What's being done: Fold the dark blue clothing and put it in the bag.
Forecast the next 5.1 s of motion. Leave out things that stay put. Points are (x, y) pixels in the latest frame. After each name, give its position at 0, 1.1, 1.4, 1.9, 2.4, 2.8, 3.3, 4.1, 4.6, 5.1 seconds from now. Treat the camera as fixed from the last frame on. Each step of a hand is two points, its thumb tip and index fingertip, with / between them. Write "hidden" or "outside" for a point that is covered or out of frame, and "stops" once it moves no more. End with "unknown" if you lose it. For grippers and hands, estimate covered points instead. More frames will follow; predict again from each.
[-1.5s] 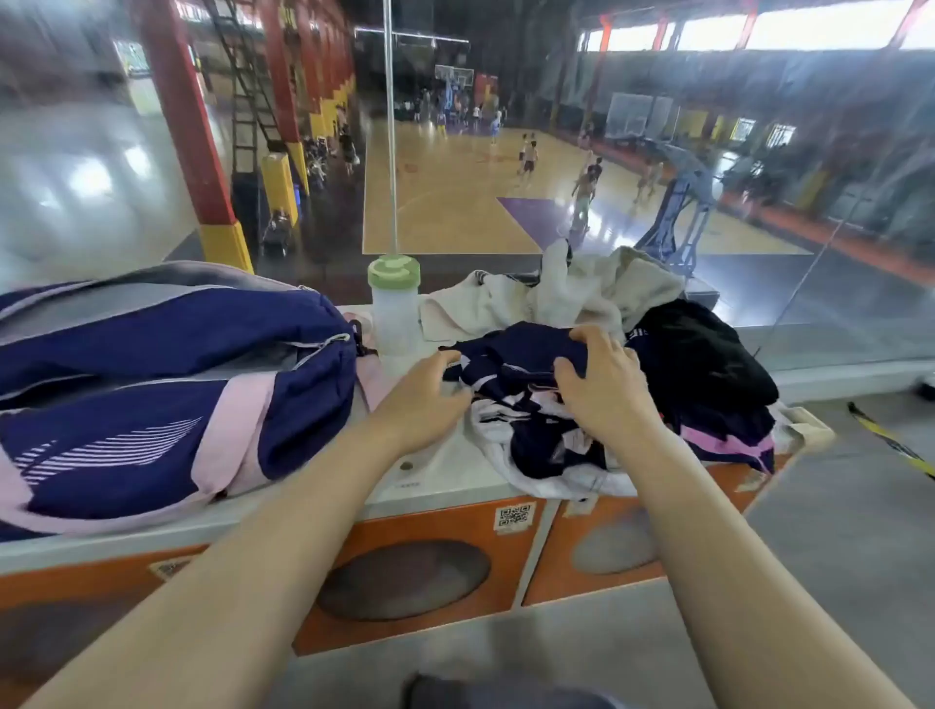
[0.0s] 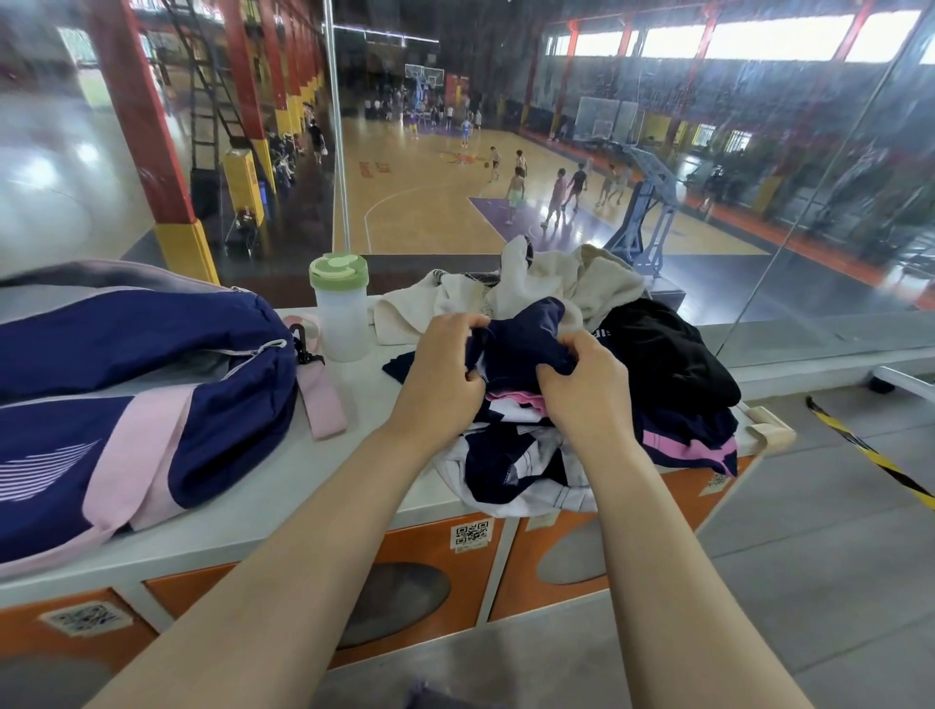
navy garment with white and pink pattern: (514, 358) (517, 362) (520, 371) (519, 372) (520, 357) (528, 368) (533, 358) (196, 343) (183, 376) (192, 432)
navy duffel bag with pink straps: (117, 409) (117, 409) (117, 409) (117, 409) (117, 409) (117, 409) (117, 409) (68, 409) (85, 432) (89, 432)
left hand: (475, 369)/(487, 321) (469, 315)/(480, 299) (471, 319)/(496, 313) (463, 327)/(472, 310) (474, 343)/(456, 335) (504, 347)/(529, 324) (535, 370)/(508, 317) outside (110, 403)/(102, 328) (118, 366)/(103, 359)
right hand: (548, 365)/(546, 348) (545, 362)/(553, 348) (526, 331)/(554, 349) (512, 345)/(533, 357) (553, 352)/(551, 345) (546, 359)/(541, 355) (519, 342)/(532, 344) (184, 309)/(203, 296) (170, 341)/(216, 348) (182, 400)/(219, 401)

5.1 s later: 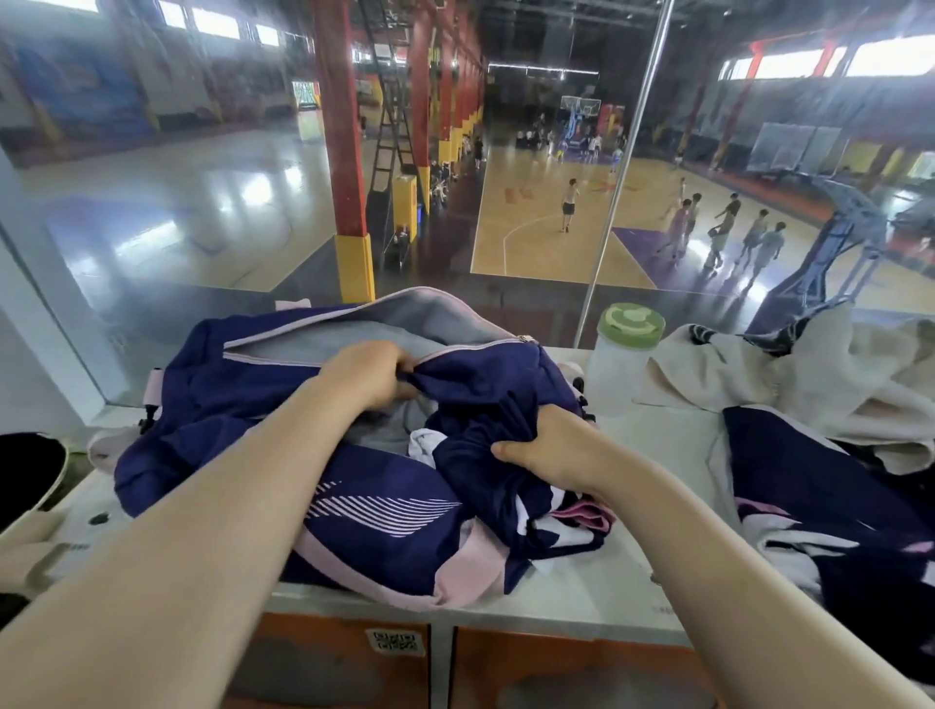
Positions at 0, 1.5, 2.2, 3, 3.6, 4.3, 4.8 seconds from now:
navy garment with white and pink pattern: (504, 479) (433, 409) (444, 405) (469, 419) (545, 440) (583, 411) (601, 397)
navy duffel bag with pink straps: (365, 439) (364, 451) (373, 453) (404, 456) (400, 458) (426, 456) (441, 456)
left hand: (418, 390)/(403, 381) (414, 552)/(407, 550) (510, 523)/(474, 498) (438, 399)/(442, 374) (508, 434)/(531, 391) (529, 473)/(560, 414) (576, 461)/(590, 403)
right hand: (494, 443)/(535, 453) (483, 355)/(487, 347) (487, 369)/(486, 347) (512, 391)/(507, 347) (552, 430)/(577, 430) (619, 368)/(639, 377) (633, 381)/(650, 386)

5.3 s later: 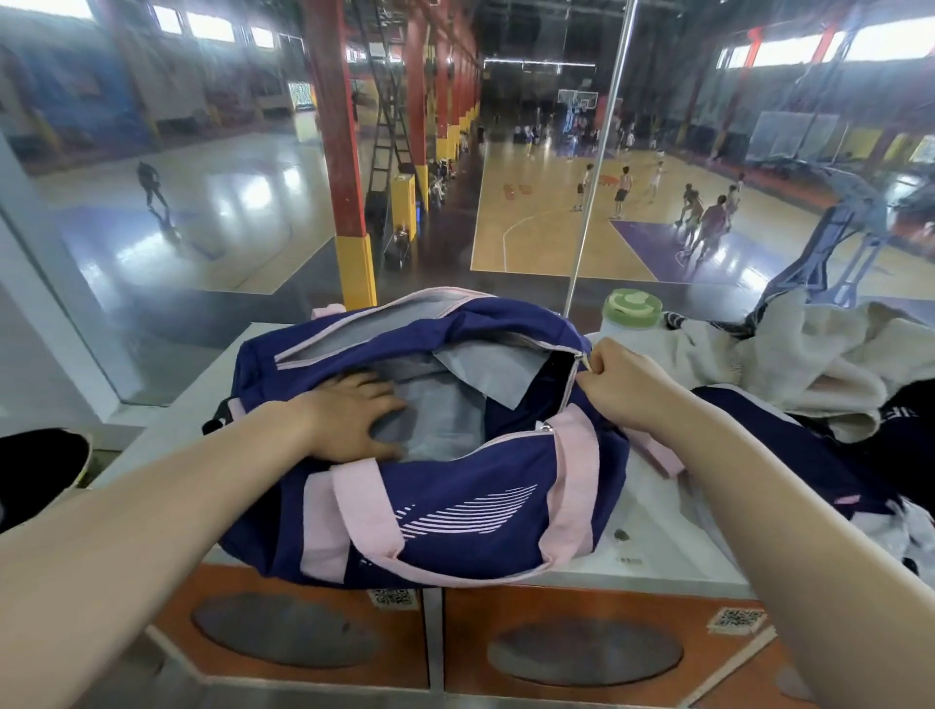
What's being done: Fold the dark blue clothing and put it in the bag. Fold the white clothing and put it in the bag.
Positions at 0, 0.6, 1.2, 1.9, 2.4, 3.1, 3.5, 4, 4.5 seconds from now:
navy garment with white and pink pattern: (533, 398) (533, 398) (499, 392) (475, 383) stops
navy and white garment with pink stripe: (789, 460) (789, 460) (789, 460) (789, 460) (781, 490) (807, 489) (797, 467) (828, 514) (826, 453)
navy duffel bag with pink straps: (427, 436) (388, 433) (369, 434) (361, 422) stops
left hand: (406, 451)/(409, 397) (441, 384)/(465, 371) (458, 392)/(462, 366) (590, 409)/(601, 383) (727, 482)/(697, 458) (749, 467)/(761, 453) (726, 476)/(747, 442) (761, 515)/(772, 486) (761, 420)/(772, 437)
right hand: (586, 369)/(604, 373) (568, 385)/(575, 397) (562, 380)/(574, 381) (648, 411)/(653, 391) (825, 493)/(833, 447) (777, 534)/(793, 492) (807, 513)/(838, 522) (866, 610)/(813, 504) (870, 445)/(858, 427)

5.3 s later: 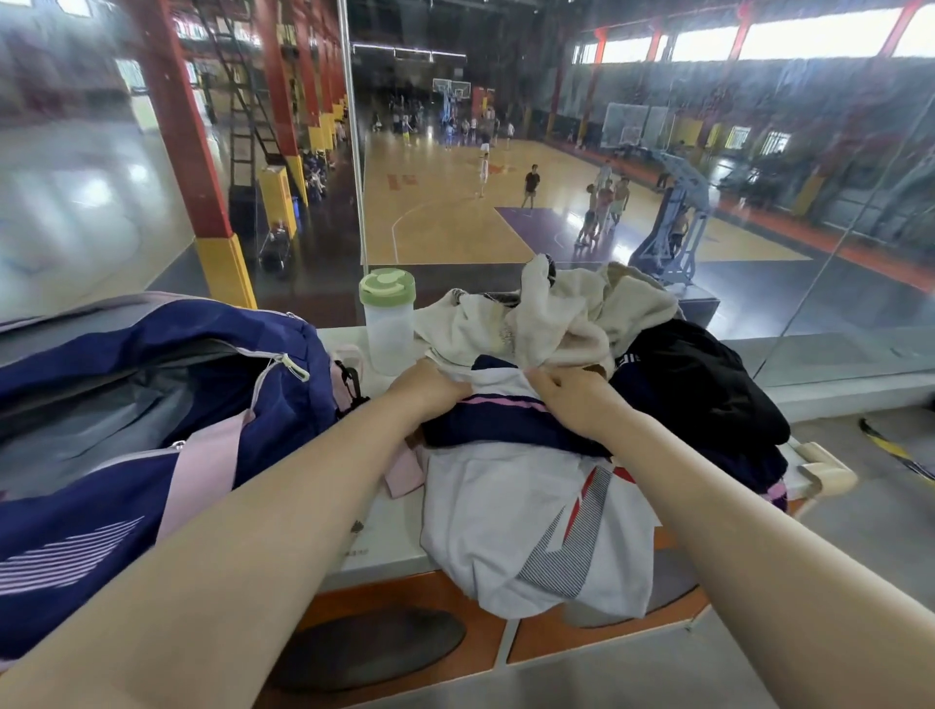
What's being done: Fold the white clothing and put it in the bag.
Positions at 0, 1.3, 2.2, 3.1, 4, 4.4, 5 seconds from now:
navy and white garment with pink stripe: (504, 409) (456, 390) (250, 448) (115, 436) (168, 439) (161, 447) (160, 432)
navy duffel bag with pink straps: (124, 460) (124, 460) (126, 449) (125, 477) (161, 471) (170, 470) (166, 462)
left hand: (470, 386)/(454, 387) (466, 297)/(475, 309) (102, 461)/(119, 431) outside/(55, 576) (160, 461)/(164, 415) (175, 446)/(180, 402) (177, 445)/(188, 395)
right hand: (543, 369)/(546, 388) (469, 370)/(486, 298) (260, 388)/(267, 384) (144, 401)/(154, 408) (191, 386)/(211, 373) (180, 400)/(185, 381) (152, 355)/(157, 328)

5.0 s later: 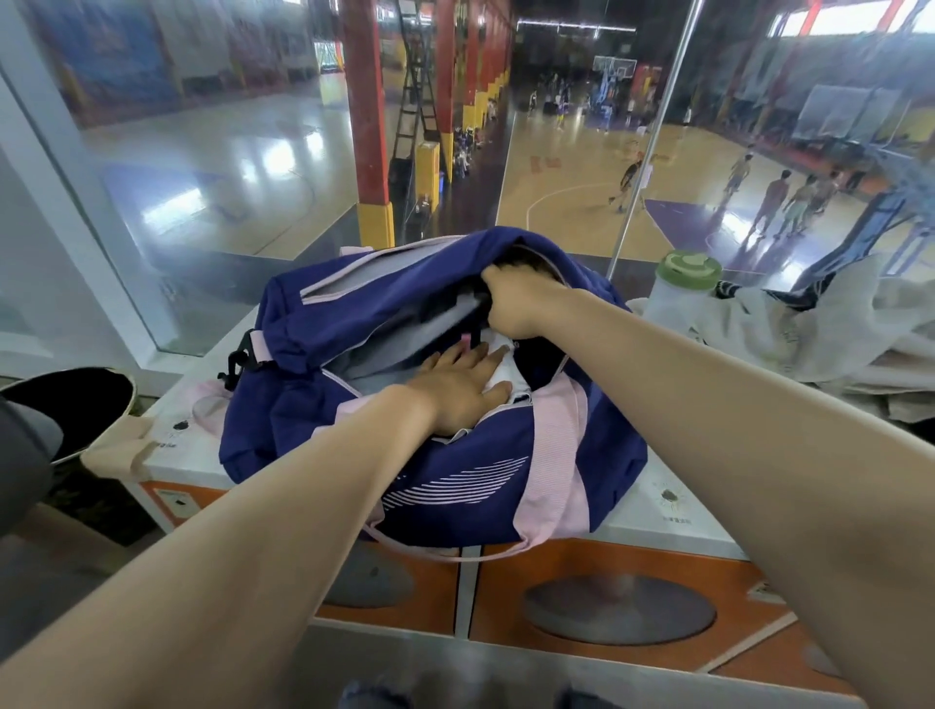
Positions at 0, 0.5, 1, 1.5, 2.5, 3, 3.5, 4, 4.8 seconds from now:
navy and white garment with pink stripe: (489, 368) (515, 367) (476, 388) stops
white garment with red and gray accents: (833, 439) (833, 439) (833, 439) (821, 510) (819, 490) (811, 478) (812, 459) (795, 449) (806, 475)
left hand: (505, 383)/(505, 341) (512, 375)/(504, 362) (696, 438)/(701, 386) (804, 485)/(763, 428) (802, 565)/(830, 500) (799, 472)/(818, 494) (798, 368)/(784, 380) (778, 411)/(708, 380) (784, 418)/(724, 404)
right hand: (494, 301)/(490, 278) (552, 343)/(533, 296) (745, 448)/(739, 391) (828, 468)/(856, 454) (841, 507)/(814, 470) (878, 564)/(837, 495) (850, 432)/(843, 443) (827, 439)/(803, 408) (803, 432)/(796, 451)

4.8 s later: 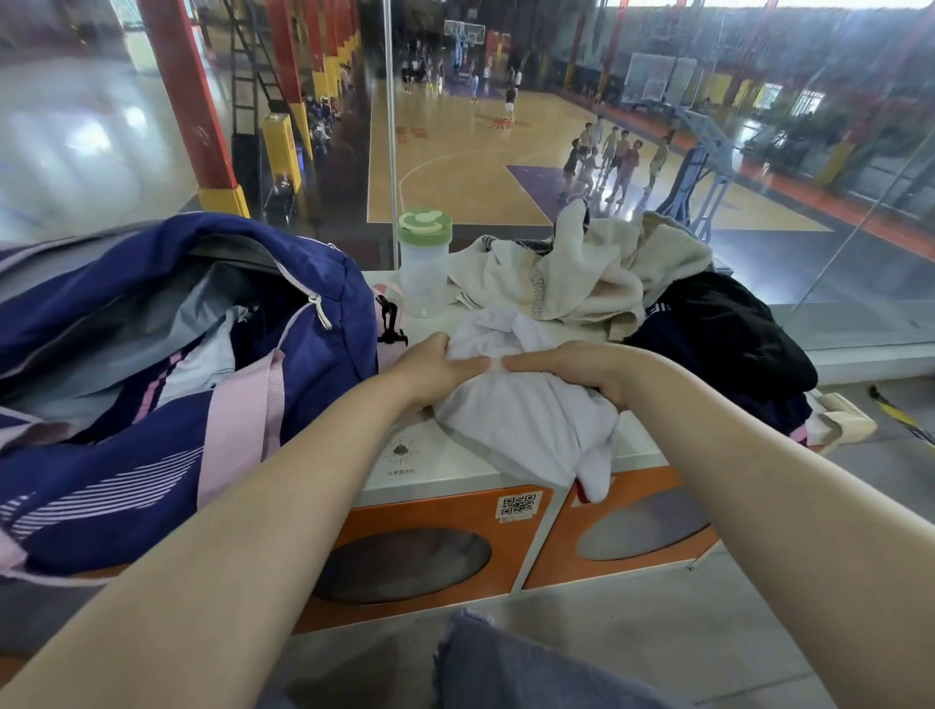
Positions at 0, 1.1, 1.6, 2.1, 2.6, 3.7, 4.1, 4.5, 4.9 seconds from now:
white garment with red and gray accents: (526, 402) (200, 274) (66, 329) (223, 329) (220, 340) (104, 361) (46, 398) outside outside
navy duffel bag with pink straps: (146, 395) (146, 395) (146, 395) (178, 393) (199, 400) (160, 395) (113, 421) (127, 432) (128, 425)
left hand: (496, 355)/(464, 352) (139, 230)/(253, 273) (22, 249)/(140, 285) (60, 349)/(70, 365) (97, 377)/(111, 357) outside outside outside (48, 348)/(75, 335)
right hand: (500, 365)/(516, 383) (255, 223)/(269, 233) (145, 278)/(185, 280) (261, 302)/(267, 315) (249, 313)/(263, 323) (159, 322)/(183, 317) (103, 347)/(121, 343) (39, 368)/(65, 378) (73, 321)/(110, 342)

